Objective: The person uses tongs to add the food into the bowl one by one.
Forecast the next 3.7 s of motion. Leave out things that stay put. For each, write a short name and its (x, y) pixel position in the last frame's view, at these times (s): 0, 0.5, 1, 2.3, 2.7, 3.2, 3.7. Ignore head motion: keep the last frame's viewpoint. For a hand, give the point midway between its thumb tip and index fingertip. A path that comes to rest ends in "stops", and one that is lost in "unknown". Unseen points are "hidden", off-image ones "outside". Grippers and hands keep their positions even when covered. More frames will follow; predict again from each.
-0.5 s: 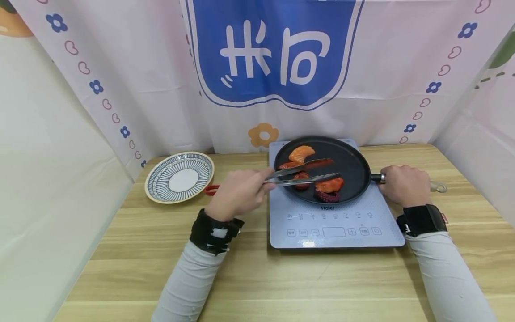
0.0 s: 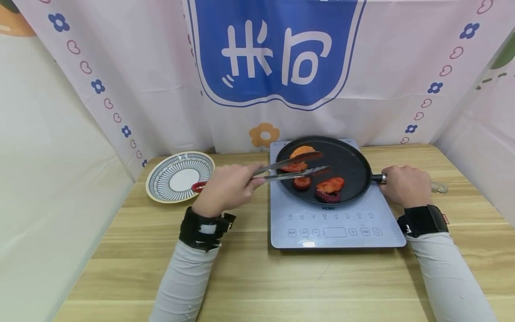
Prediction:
metal tongs with red handle: (266, 174) (231, 166) (205, 165) (160, 176) (153, 181) (156, 186) hidden
left hand: (257, 176) (229, 166) (202, 169) (161, 175) (154, 182) (155, 186) unknown

